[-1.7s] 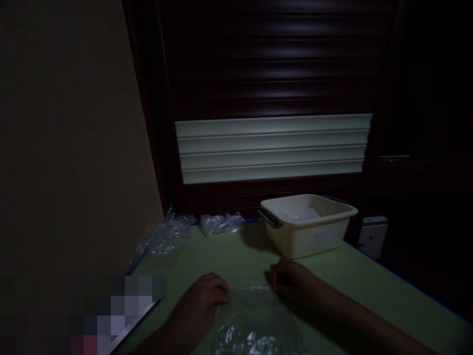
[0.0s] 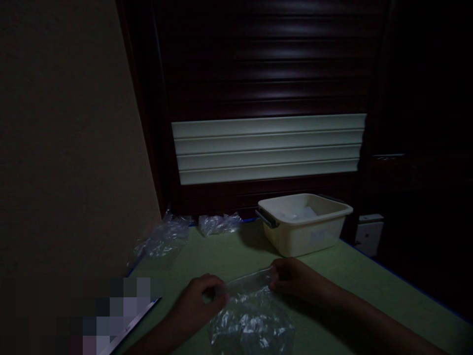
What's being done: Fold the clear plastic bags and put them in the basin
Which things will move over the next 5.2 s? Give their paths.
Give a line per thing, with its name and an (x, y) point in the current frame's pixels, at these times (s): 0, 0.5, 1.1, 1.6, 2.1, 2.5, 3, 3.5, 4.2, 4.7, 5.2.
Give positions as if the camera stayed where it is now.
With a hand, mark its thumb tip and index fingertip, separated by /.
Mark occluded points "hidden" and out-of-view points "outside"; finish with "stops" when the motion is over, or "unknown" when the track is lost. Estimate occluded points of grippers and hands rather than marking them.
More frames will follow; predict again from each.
clear plastic bag: (252, 314) (255, 318) (258, 326) (251, 327) (252, 326) (254, 327) (252, 328) (263, 327) (259, 325) (249, 313) (250, 313)
left hand: (225, 295)/(224, 299) (220, 302)/(225, 301) (222, 302)/(230, 313) (217, 308)/(230, 318) (215, 315)/(232, 309) (217, 347)/(243, 345) (236, 344)/(239, 335) (217, 347)/(245, 333) (233, 313)/(240, 284) (228, 304)/(231, 308) (225, 312)/(234, 307)
right hand: (270, 290)/(276, 285) (273, 290)/(275, 284) (283, 293)/(275, 294) (271, 304)/(262, 301) (282, 309)/(267, 319) (283, 312)/(272, 322) outside/(248, 307) (275, 305)/(265, 287) (275, 299)/(279, 296) (273, 313)/(263, 285) (278, 306)/(265, 297)

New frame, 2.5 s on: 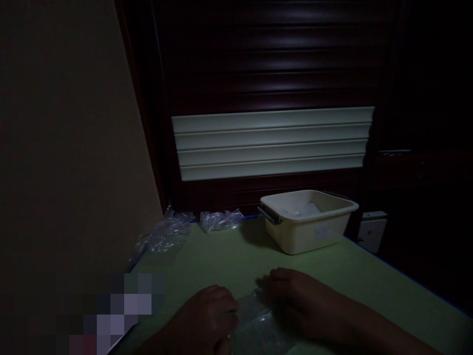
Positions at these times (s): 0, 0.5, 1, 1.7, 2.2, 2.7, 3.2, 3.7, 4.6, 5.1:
clear plastic bag: (256, 323) (255, 324) (265, 324) (261, 321) (251, 309) (252, 309) (249, 308) (240, 306) (237, 302) (249, 308)
left hand: (219, 342)/(245, 341) (238, 339)/(241, 330) (219, 343)/(247, 329) (235, 309)/(242, 280) (230, 300)/(233, 304) (226, 308)/(236, 303) (226, 302)/(233, 311) (222, 305)/(228, 313) (220, 327)/(239, 322) (213, 326)/(235, 325)
right hand: (286, 309)/(275, 318) outside/(250, 303) (278, 301)/(267, 284) (278, 296)/(282, 293) (276, 310)/(265, 282) (281, 303)/(267, 294) (275, 308)/(254, 282) outside/(243, 315) outside/(237, 292) outside/(263, 303)

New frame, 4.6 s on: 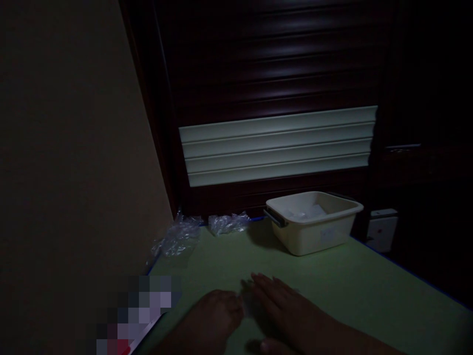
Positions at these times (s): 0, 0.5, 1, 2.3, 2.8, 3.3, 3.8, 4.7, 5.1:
clear plastic bag: (249, 301) (260, 306) (255, 297) (267, 307) (268, 306) (267, 302) (265, 304) (263, 291) (262, 293)
left hand: (234, 324)/(251, 319) (228, 323)/(247, 322) (241, 326)/(247, 322) (247, 323)/(265, 324) (251, 326)/(271, 323) (248, 318)/(269, 310) (255, 317)/(263, 328) (254, 308)/(261, 308) (253, 301)/(259, 280)
right hand: outside/(248, 291) outside/(273, 302) (278, 327)/(256, 295) (279, 303)/(265, 311) (295, 321)/(283, 331) (289, 308)/(277, 319) (301, 329)/(274, 314) (273, 303)/(275, 317) (270, 299)/(267, 291)

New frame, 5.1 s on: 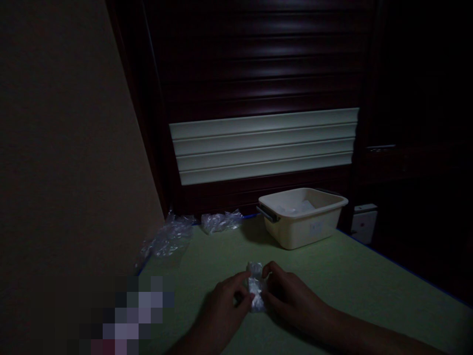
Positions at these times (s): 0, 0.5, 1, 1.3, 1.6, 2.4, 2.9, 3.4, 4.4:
clear plastic bag: (256, 288) (255, 287) (257, 287) (255, 286) (256, 282) (258, 290) (257, 300) (251, 304) (253, 306)
left hand: (247, 297)/(253, 276) (252, 300)/(259, 307) (252, 305)/(259, 307) (251, 305)/(259, 305) (241, 307)/(259, 292) (246, 297)/(253, 298) (246, 290)/(251, 297) (242, 294)/(242, 291) (243, 298)/(240, 295)
right hand: (264, 293)/(261, 286) (267, 296)/(262, 302) (279, 302)/(269, 299) (273, 308)/(261, 310) (271, 299)/(266, 308) (262, 291)/(261, 292) (261, 294)/(263, 290) (261, 306)/(257, 312) (262, 301)/(259, 277)

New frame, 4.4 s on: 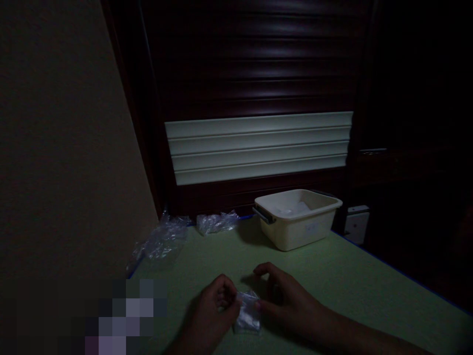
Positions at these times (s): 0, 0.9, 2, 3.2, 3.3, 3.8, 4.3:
clear plastic bag: (248, 311) (247, 292) (301, 194) (282, 219) (282, 217) hidden hidden
left hand: (238, 301)/(234, 299) (245, 295)/(242, 306) (270, 233)/(279, 218) (270, 238)/(280, 218) (269, 238)/(279, 219) (217, 280)/(220, 270) (217, 299)/(215, 285)
right hand: (256, 304)/(254, 280) (254, 283)/(255, 288) (298, 192)/(301, 191) (261, 214)/(259, 210) (262, 207)/(260, 204) (234, 243)/(225, 241) (174, 265)/(174, 259)

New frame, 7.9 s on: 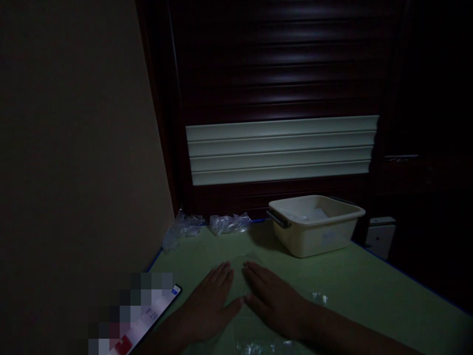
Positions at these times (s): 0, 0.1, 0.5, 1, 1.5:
clear plastic bag: (259, 311) (258, 311) (269, 314) (262, 311) (263, 300)
right hand: (246, 301)/(244, 271) (252, 302)/(249, 271) (315, 305)/(302, 274) (255, 290)/(247, 266) (265, 281)/(250, 265)

